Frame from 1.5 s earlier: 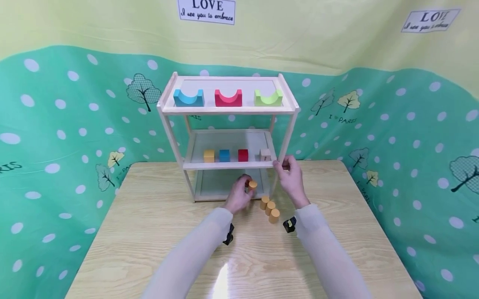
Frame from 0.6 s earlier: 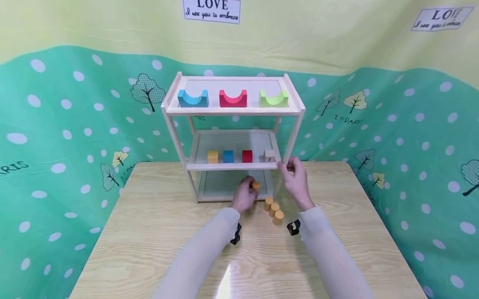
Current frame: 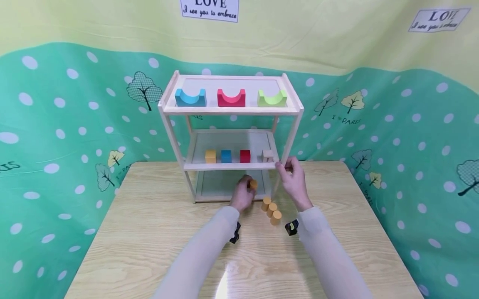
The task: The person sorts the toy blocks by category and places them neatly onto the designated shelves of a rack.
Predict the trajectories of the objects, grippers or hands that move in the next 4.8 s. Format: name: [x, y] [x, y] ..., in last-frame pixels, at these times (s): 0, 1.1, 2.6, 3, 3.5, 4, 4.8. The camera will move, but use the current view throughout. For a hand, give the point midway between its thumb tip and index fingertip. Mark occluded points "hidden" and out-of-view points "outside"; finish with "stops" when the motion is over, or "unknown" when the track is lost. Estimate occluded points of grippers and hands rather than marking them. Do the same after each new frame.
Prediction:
left hand: [251, 185] [250, 185] [247, 202] [253, 205] [260, 208] [265, 208] [263, 203]

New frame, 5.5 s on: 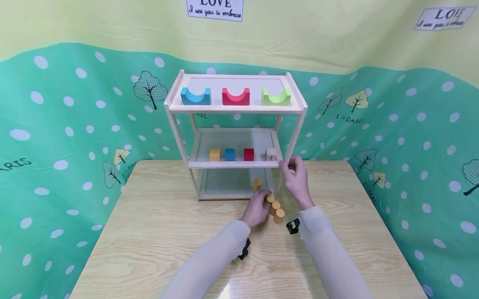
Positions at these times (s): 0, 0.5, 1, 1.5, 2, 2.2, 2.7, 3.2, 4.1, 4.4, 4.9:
orange wooden cylinder block: [270, 200] [270, 200] [270, 201] [269, 201] [267, 203] [264, 204] [255, 203] [252, 198] [245, 185] stops
left hand: [268, 200] [269, 201] [269, 201] [269, 201] [267, 203] [265, 205] [255, 204] [251, 198] [245, 184] stops

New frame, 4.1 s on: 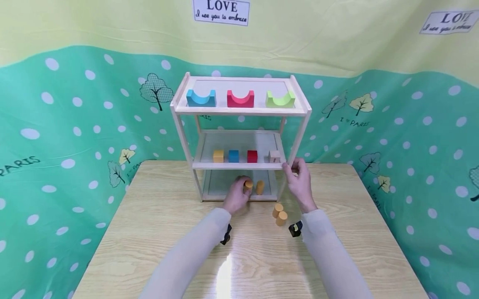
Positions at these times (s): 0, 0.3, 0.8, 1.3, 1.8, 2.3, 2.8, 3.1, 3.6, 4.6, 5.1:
left hand: [248, 186] [247, 185] [246, 185] [246, 185] [244, 186] [240, 192] [241, 200] [245, 203] [256, 207] [276, 207] [278, 207]

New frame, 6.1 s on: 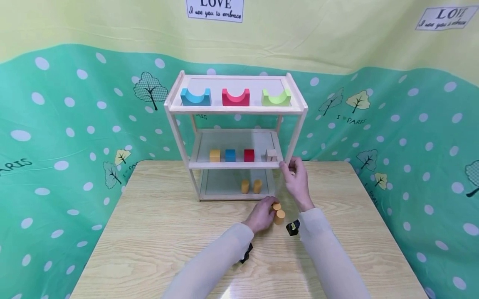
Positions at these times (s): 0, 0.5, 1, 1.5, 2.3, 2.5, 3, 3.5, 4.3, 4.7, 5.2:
orange wooden cylinder block: [276, 208] [276, 207] [275, 208] [271, 208] [260, 207] [256, 207] [249, 205] [242, 201] [234, 191] [232, 190] [232, 186]
left hand: [276, 207] [275, 207] [275, 207] [271, 207] [260, 207] [257, 207] [248, 205] [242, 203] [234, 193] [231, 190] [231, 186]

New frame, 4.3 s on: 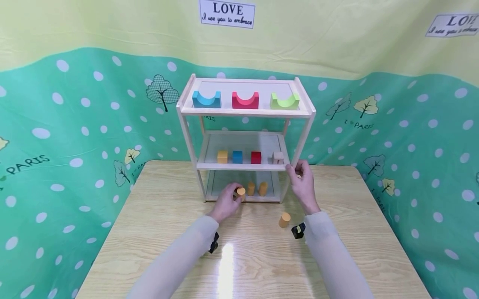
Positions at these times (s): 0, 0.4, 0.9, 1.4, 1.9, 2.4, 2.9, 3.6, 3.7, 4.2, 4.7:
left hand: [240, 194] [237, 191] [237, 187] [236, 186] [235, 186] [235, 186] [232, 188] [229, 199] [230, 202] [233, 211] [237, 216]

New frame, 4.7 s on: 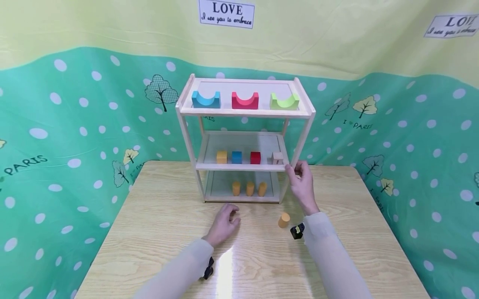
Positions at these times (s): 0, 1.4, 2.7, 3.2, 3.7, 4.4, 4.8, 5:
left hand: [236, 217] [250, 224] [266, 223] [272, 222] [276, 224] [281, 220] stops

